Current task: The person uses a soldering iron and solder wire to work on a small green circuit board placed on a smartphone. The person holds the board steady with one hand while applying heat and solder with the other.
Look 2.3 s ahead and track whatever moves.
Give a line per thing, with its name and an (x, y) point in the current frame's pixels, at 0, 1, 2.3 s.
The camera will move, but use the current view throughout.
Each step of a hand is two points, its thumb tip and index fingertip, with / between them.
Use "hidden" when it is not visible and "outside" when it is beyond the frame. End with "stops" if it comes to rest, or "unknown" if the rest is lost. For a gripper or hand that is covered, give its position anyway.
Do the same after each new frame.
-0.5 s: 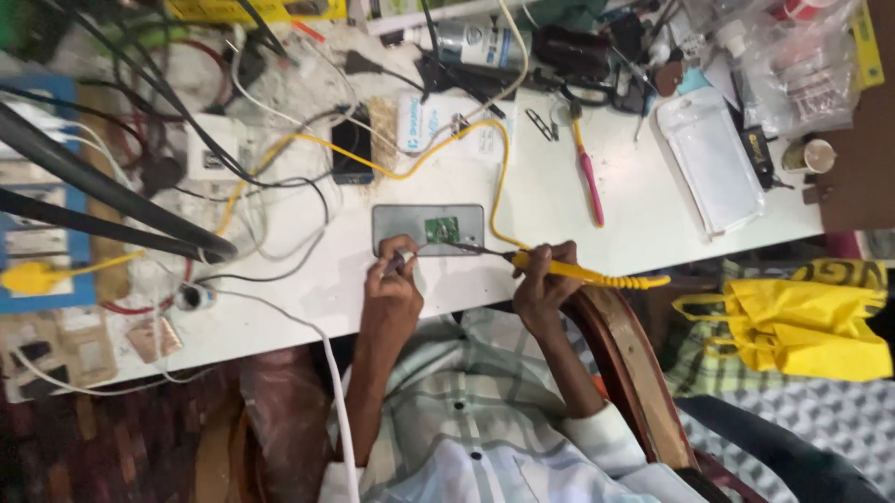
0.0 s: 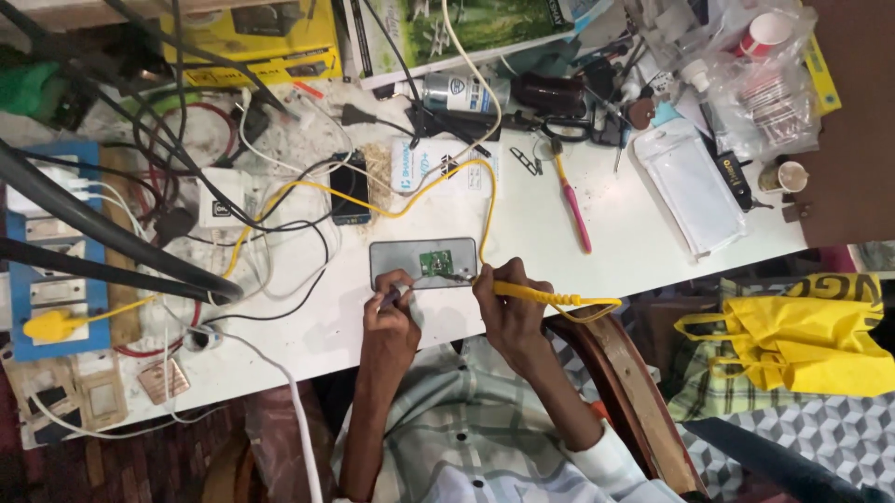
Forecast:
yellow soldering iron: (512, 289) (550, 300) (517, 300)
right hand: (510, 275)/(494, 265) (553, 280)/(546, 291) (496, 285)/(501, 274)

